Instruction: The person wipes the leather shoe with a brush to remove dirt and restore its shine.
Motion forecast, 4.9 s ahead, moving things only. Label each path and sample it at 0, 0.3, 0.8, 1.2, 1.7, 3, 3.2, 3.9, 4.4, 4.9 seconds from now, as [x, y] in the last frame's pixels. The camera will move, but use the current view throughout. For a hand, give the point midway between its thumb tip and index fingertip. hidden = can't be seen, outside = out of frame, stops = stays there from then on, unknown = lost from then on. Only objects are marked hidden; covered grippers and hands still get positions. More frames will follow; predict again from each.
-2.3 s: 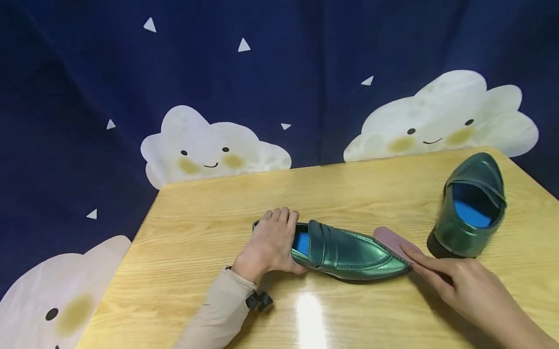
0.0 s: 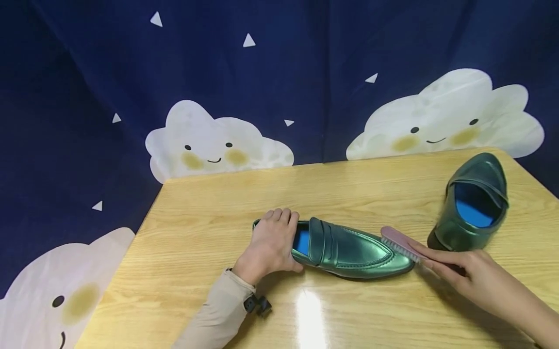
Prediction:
pink shoe brush: [402, 244] [381, 235] [349, 224] [390, 239] [342, 229] [350, 228] [369, 236] [365, 240] [356, 236] [397, 245]
left hand: [301, 242] [301, 245] [299, 252] [295, 257] [293, 259] [293, 260] [293, 260] stops
right hand: [422, 255] [399, 244] [364, 231] [410, 247] [362, 235] [370, 239] [391, 248] [391, 257] [382, 251] [420, 263]

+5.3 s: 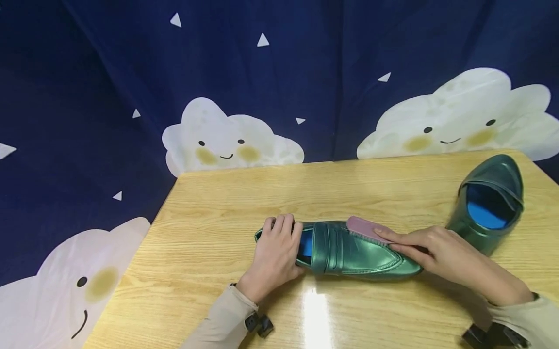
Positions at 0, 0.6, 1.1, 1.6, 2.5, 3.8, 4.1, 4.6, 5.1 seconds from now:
green leather loafer: [339, 248] [340, 246] [335, 237] [337, 240] [338, 243] [336, 241] [336, 251] [340, 248] [339, 248]
pink shoe brush: [369, 231] [397, 268] [389, 233] [369, 253] [363, 227] [346, 223] [332, 238] [346, 222] [363, 236]
left hand: [303, 249] [305, 246] [306, 242] [307, 239] [308, 240] [312, 239] [312, 240] [310, 239] [308, 242]
right hand: [393, 244] [421, 282] [410, 248] [393, 259] [381, 236] [360, 236] [350, 247] [363, 230] [383, 243]

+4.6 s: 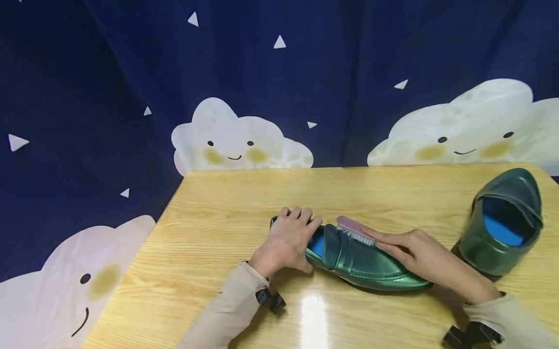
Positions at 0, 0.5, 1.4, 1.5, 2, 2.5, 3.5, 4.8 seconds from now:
green leather loafer: [349, 256] [348, 256] [342, 249] [342, 248] [344, 248] [350, 230] [359, 233] [341, 259]
pink shoe brush: [357, 230] [375, 245] [339, 239] [340, 248] [355, 221] [365, 211] [359, 255] [300, 241]
left hand: [319, 246] [316, 249] [314, 245] [313, 245] [316, 242] [326, 227] [312, 226] [293, 250]
right hand: [375, 238] [395, 254] [356, 247] [358, 254] [369, 231] [381, 223] [379, 268] [311, 245]

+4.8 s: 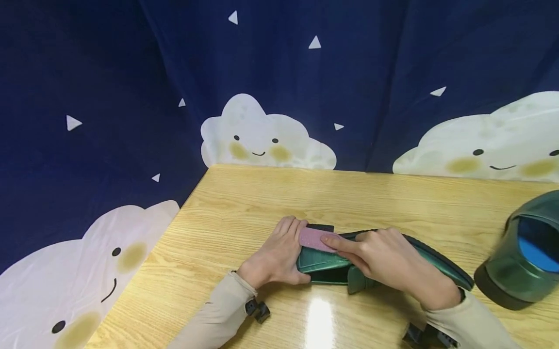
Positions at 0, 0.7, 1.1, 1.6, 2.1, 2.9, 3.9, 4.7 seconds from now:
pink shoe brush: [321, 240] [319, 240] [311, 250] [320, 237] [311, 258] [315, 244] [330, 248] [338, 245]
right hand: [332, 246] [332, 249] [324, 256] [331, 249] [324, 263] [328, 252] [345, 254] [350, 255]

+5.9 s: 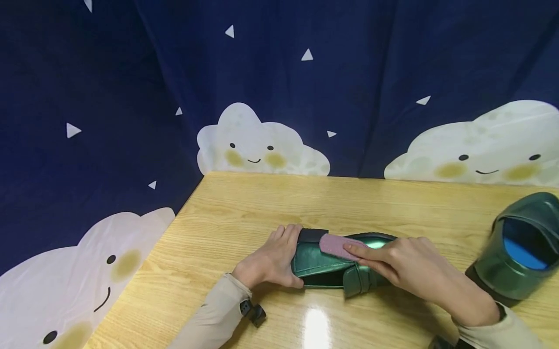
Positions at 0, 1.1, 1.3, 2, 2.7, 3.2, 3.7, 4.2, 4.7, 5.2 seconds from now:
pink shoe brush: [341, 247] [346, 251] [353, 244] [356, 252] [360, 247] [356, 251] [362, 243] [356, 252] stops
right hand: [356, 259] [363, 258] [367, 256] [375, 261] stops

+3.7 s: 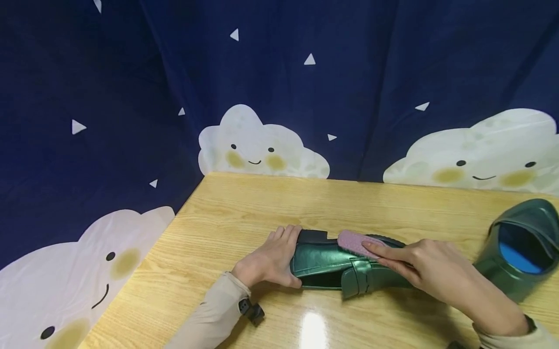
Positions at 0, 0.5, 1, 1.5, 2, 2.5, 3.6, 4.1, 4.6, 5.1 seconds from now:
pink shoe brush: [361, 244] [355, 253] [356, 252] [356, 252] [360, 254] [373, 247] [390, 248] [393, 247] [404, 259] [420, 275]
right hand: [377, 259] [374, 262] [373, 263] [376, 262] [380, 262] [394, 263] [415, 265] [414, 265] [422, 276] [439, 290]

